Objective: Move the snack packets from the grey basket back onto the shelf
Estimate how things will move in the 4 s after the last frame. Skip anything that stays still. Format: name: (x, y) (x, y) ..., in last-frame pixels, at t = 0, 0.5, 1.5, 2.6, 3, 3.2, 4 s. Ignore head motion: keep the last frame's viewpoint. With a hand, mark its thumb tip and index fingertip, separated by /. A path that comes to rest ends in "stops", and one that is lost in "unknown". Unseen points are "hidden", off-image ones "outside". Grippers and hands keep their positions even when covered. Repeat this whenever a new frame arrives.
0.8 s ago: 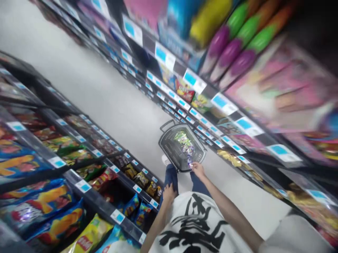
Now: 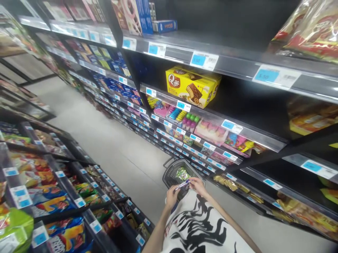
purple and white candy packet: (183, 186) (188, 183) (192, 179) (190, 185) (192, 188) (194, 192) (182, 171)
left hand: (180, 189)/(181, 186) (183, 188)/(184, 188) (189, 190)/(187, 181) (190, 199)/(188, 189) (191, 202)/(189, 192) (191, 206)/(191, 196) (173, 206)/(175, 202)
right hand: (188, 181)/(188, 179) (190, 170)/(190, 174) (194, 165)/(194, 169) (193, 188)/(193, 185) (195, 195)/(194, 191) (196, 196)/(195, 191) (186, 172)/(183, 171)

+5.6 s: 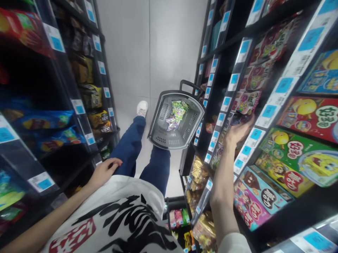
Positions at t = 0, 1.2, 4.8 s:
left hand: (119, 164)/(121, 165) (128, 161)/(127, 156) unknown

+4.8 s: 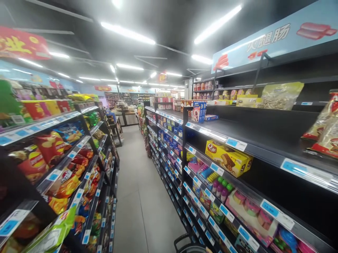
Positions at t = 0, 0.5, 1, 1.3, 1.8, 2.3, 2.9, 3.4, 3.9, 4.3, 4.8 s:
purple and white candy packet: hidden hidden (213, 252) (214, 241) (211, 244) outside outside outside outside outside outside

